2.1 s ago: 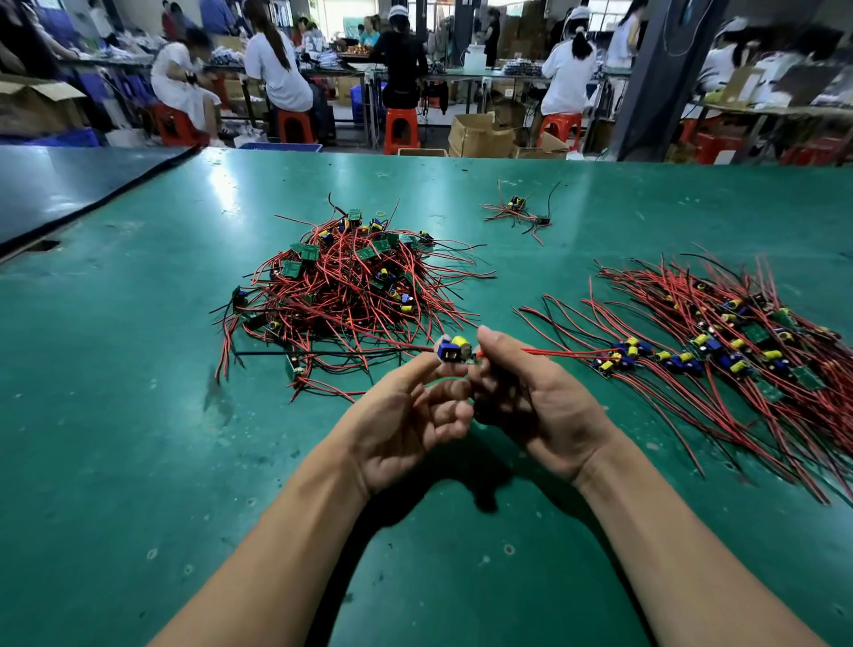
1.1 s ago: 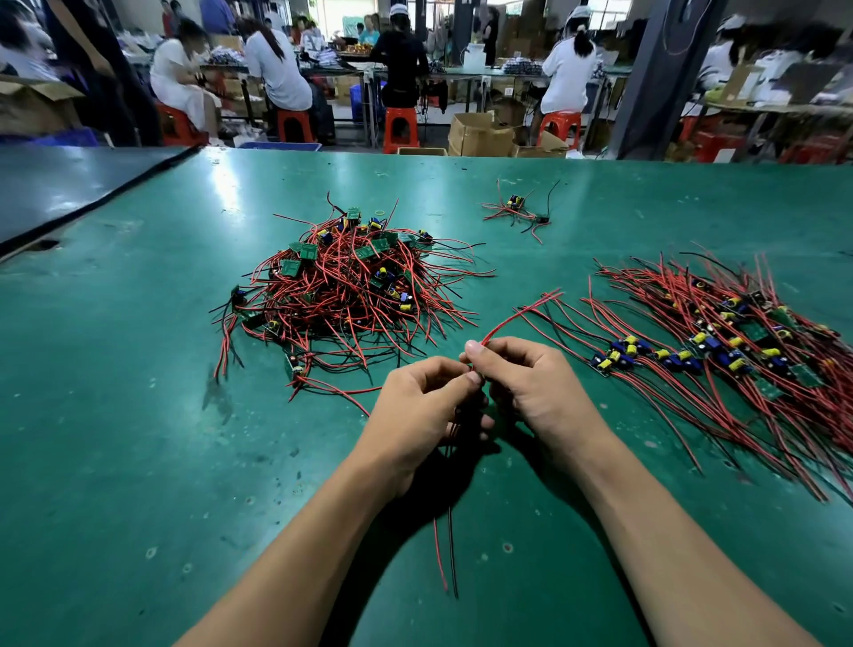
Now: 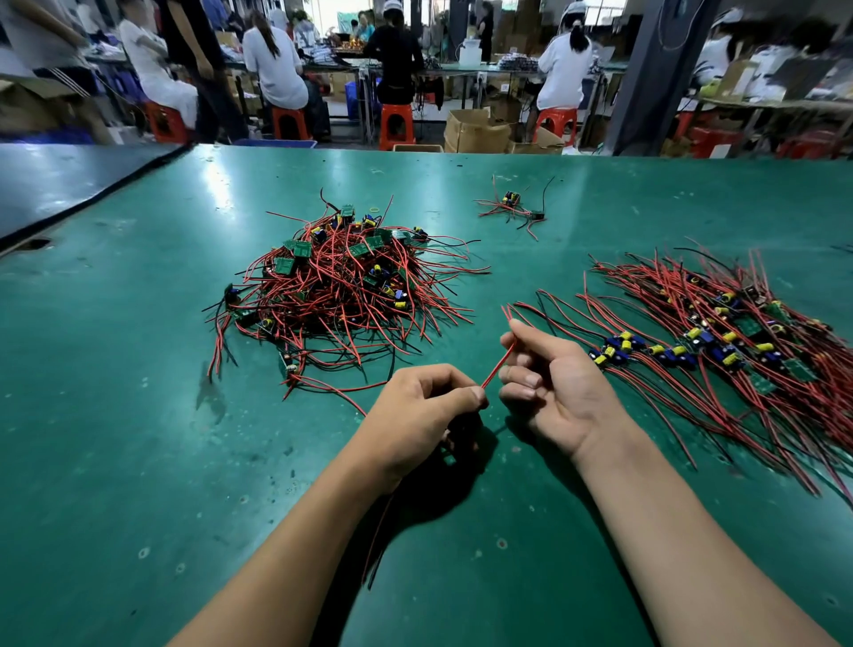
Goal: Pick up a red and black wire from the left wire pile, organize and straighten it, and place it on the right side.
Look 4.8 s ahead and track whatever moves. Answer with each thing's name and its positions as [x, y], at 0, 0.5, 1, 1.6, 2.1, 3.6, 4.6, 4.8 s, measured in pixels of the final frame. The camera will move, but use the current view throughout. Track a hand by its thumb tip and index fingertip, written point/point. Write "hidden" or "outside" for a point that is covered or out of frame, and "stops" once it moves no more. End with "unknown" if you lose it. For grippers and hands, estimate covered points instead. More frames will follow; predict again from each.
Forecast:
small circuit board with red and black wires: [460, 416] [465, 428] [455, 417] [444, 403] [452, 405] [459, 389] [469, 392] [538, 372]
left hand: [482, 395]/[483, 408] [491, 406]/[492, 416] [475, 391]/[478, 401] [456, 377]/[468, 383] [471, 382]/[474, 394] [422, 324]/[469, 361] [370, 370]/[359, 361] [384, 370]/[374, 376]
right hand: [510, 317]/[508, 338] [532, 312]/[538, 333] [517, 306]/[493, 332] [451, 358]/[431, 365] [477, 332]/[470, 355] [513, 308]/[500, 327] [448, 386]/[451, 368] [492, 367]/[510, 341]

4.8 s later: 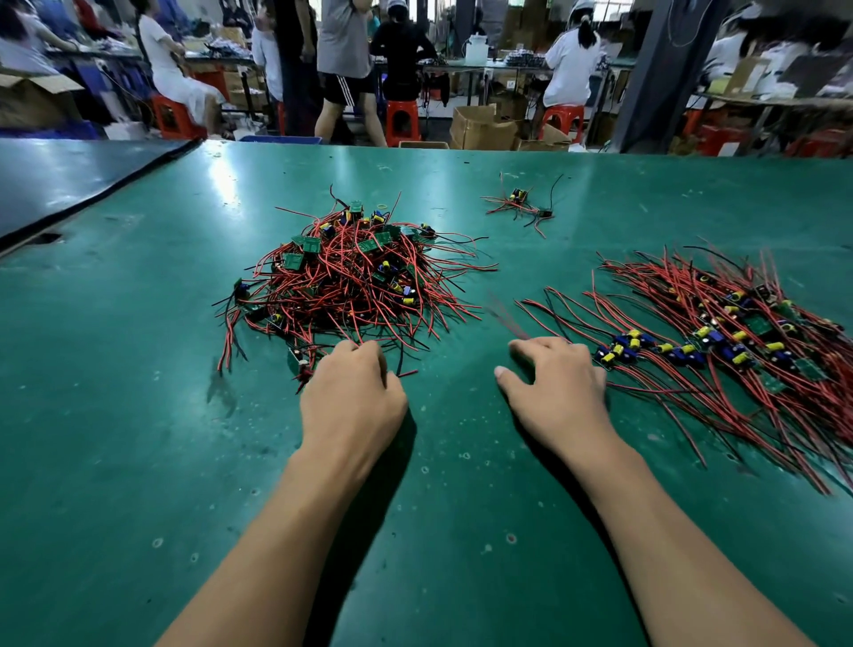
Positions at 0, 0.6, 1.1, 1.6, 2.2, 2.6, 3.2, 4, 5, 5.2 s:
small circuit board with red and black wires: [546, 370] [603, 357] stops
small circuit board with red and black wires: [305, 367] [370, 389] [324, 377] [371, 402] [424, 362] [431, 347] [452, 341] [501, 369] [473, 395] [468, 397]
left hand: [391, 366]/[382, 371] [457, 381]/[464, 373] [405, 389]/[418, 367] [439, 397]/[474, 366] [432, 365]/[438, 337] [448, 339]/[454, 314] [475, 340]/[470, 305] [500, 390]/[504, 389] [485, 383]/[488, 383] [480, 374]/[486, 379]
right hand: [499, 364]/[517, 338] [469, 375]/[471, 355] [468, 380]/[472, 380] [455, 398]/[453, 369] [502, 322]/[511, 333] [488, 335]/[481, 342] [483, 331]/[463, 315] [500, 319]/[502, 351] [470, 351]/[495, 359] [473, 346]/[492, 356]

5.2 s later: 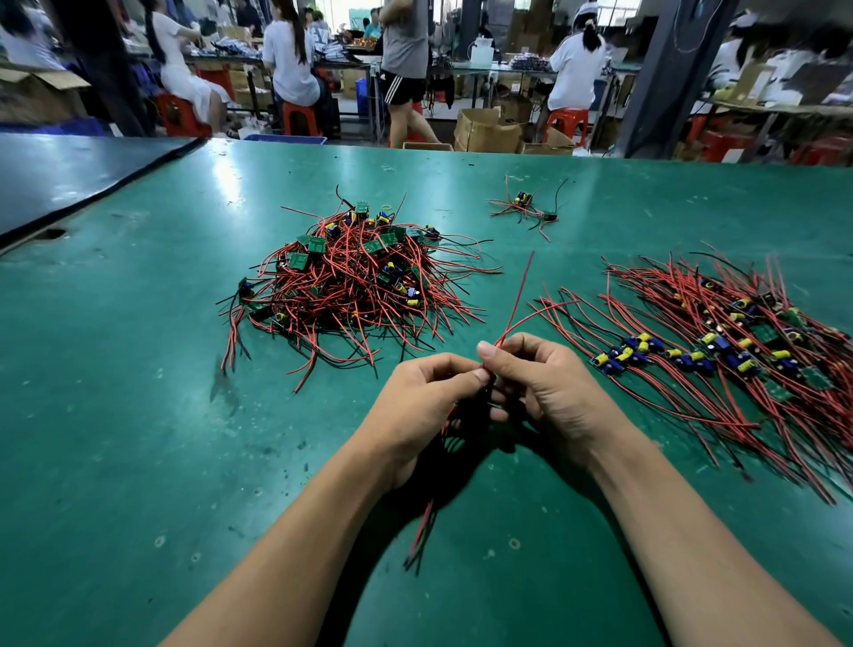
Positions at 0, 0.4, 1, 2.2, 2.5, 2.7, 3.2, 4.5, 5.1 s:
small circuit board with red and black wires: [473, 400] [461, 403] [463, 413] [456, 416] [456, 418] [458, 401] [438, 347] [469, 390] [470, 406]
left hand: [485, 377]/[490, 382] [477, 378]/[481, 382] [483, 391]/[483, 394] [479, 402]/[477, 402] [477, 400]/[477, 402] [473, 379]/[472, 381] [432, 328]/[432, 317] [479, 382]/[468, 368] [482, 371]/[482, 387]
right hand: [478, 349]/[497, 359] [467, 362]/[455, 363] [510, 329]/[504, 348] [550, 311]/[547, 337] [544, 315]/[549, 339] [560, 292]/[524, 325] [446, 388]/[455, 389] [492, 328]/[485, 344] [468, 358]/[463, 362]

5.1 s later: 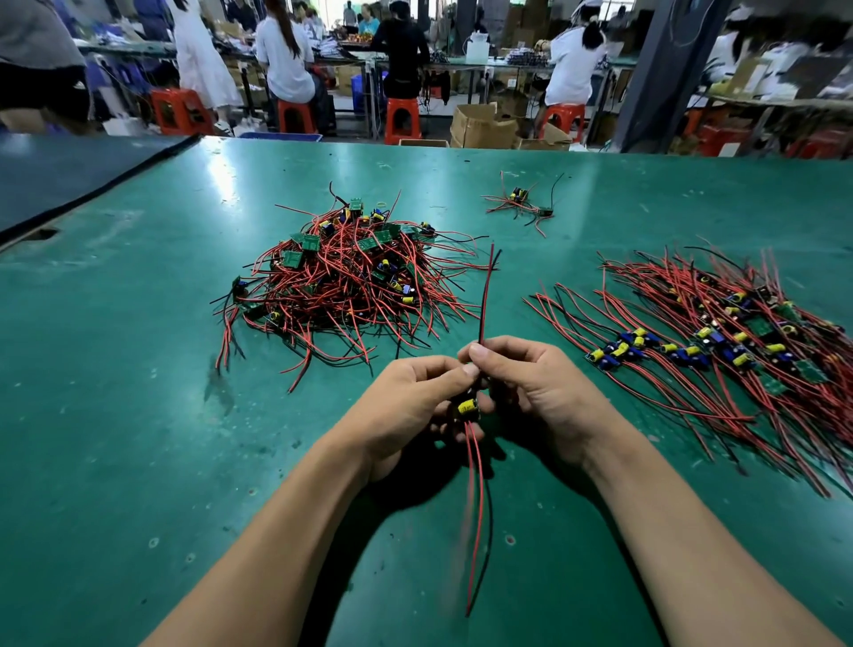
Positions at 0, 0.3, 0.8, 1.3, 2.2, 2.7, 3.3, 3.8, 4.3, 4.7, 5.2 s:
small circuit board with red and black wires: [467, 404] [467, 421] [462, 404] [461, 411] [456, 434] [460, 424] [458, 375] [515, 353] [519, 377] [583, 360] [579, 355]
left hand: [478, 369]/[479, 384] [491, 385]/[497, 403] [476, 374]/[478, 394] [485, 382]/[484, 405] [490, 413]/[489, 432] [486, 379]/[489, 408] [396, 304]/[447, 321] [413, 342]/[412, 327] [385, 345]/[380, 323] [388, 339]/[390, 325] [431, 369]/[446, 361]
right hand: [465, 355]/[460, 359] [464, 359]/[470, 373] [477, 335]/[471, 359] [534, 307]/[521, 327] [531, 313]/[536, 328] [552, 297]/[525, 315] [463, 343]/[471, 344] [509, 363]/[509, 337] [458, 387]/[463, 353] [517, 368]/[537, 338] [486, 365]/[490, 351]

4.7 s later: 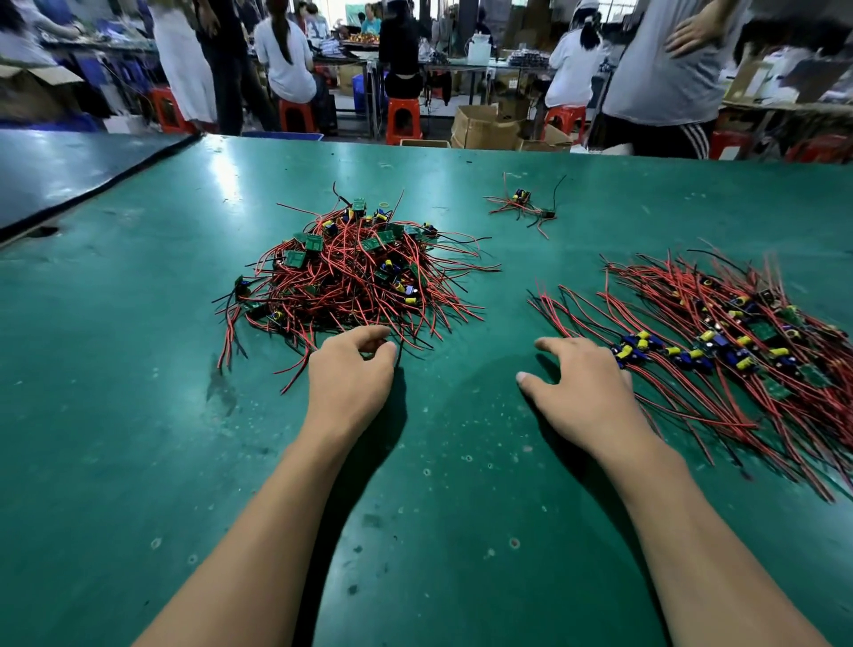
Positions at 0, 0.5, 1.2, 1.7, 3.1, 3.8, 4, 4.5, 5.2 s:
small circuit board with red and black wires: hidden [419, 371] [506, 402] [520, 354] [494, 379] [475, 406] [474, 406] [465, 397] [467, 415]
left hand: [391, 340]/[393, 326] [434, 370]/[449, 362] [516, 397]/[531, 375] [472, 350]/[487, 363] [489, 407]/[489, 381] [477, 399]/[485, 390] [486, 384]/[489, 389] [477, 375]/[476, 380] [486, 396]/[488, 400]
right hand: [519, 370]/[539, 340] [488, 366]/[493, 352] [476, 371]/[468, 368] [523, 297]/[502, 336] [492, 333]/[485, 346] [480, 338]/[501, 365] [480, 337]/[495, 361] [469, 359]/[481, 362] [520, 323]/[515, 329]

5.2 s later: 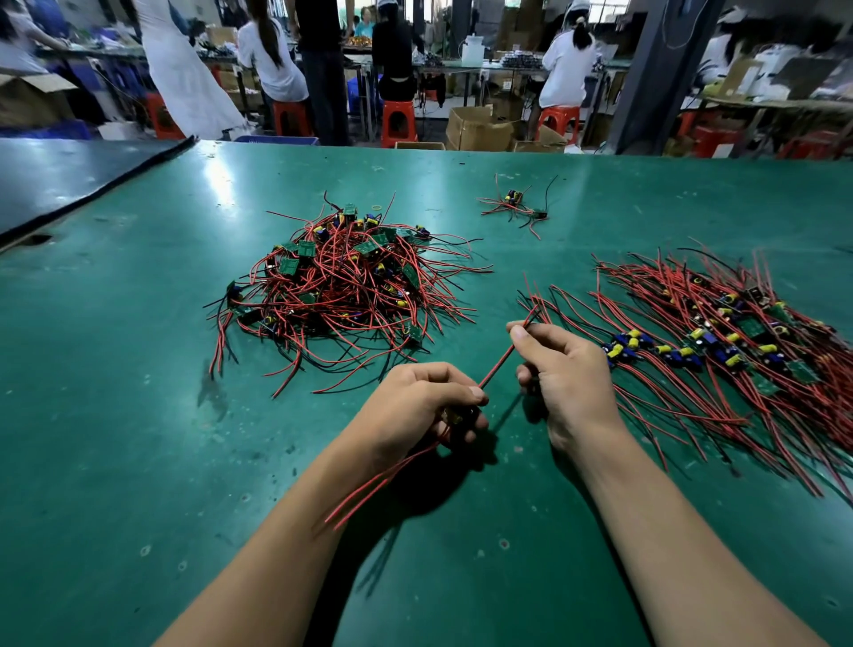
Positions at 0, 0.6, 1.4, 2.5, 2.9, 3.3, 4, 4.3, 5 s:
small circuit board with red and black wires: [460, 418] [457, 420] [452, 410] [455, 399] [457, 369] [431, 334] [450, 361] [469, 384] [474, 396]
left hand: [478, 399]/[479, 402] [476, 395]/[490, 401] [468, 380]/[480, 393] [442, 333]/[467, 367] [453, 363]/[451, 336] [425, 326]/[424, 308] [447, 336]/[470, 369] [471, 369]/[468, 361] [472, 385]/[463, 372]
right hand: [512, 324]/[506, 331] [546, 305]/[543, 324] [463, 345]/[450, 367] [552, 298]/[498, 326] [477, 367]/[470, 360] [425, 382]/[435, 389] [465, 353]/[468, 378] [458, 350]/[470, 378] [462, 354]/[458, 367]

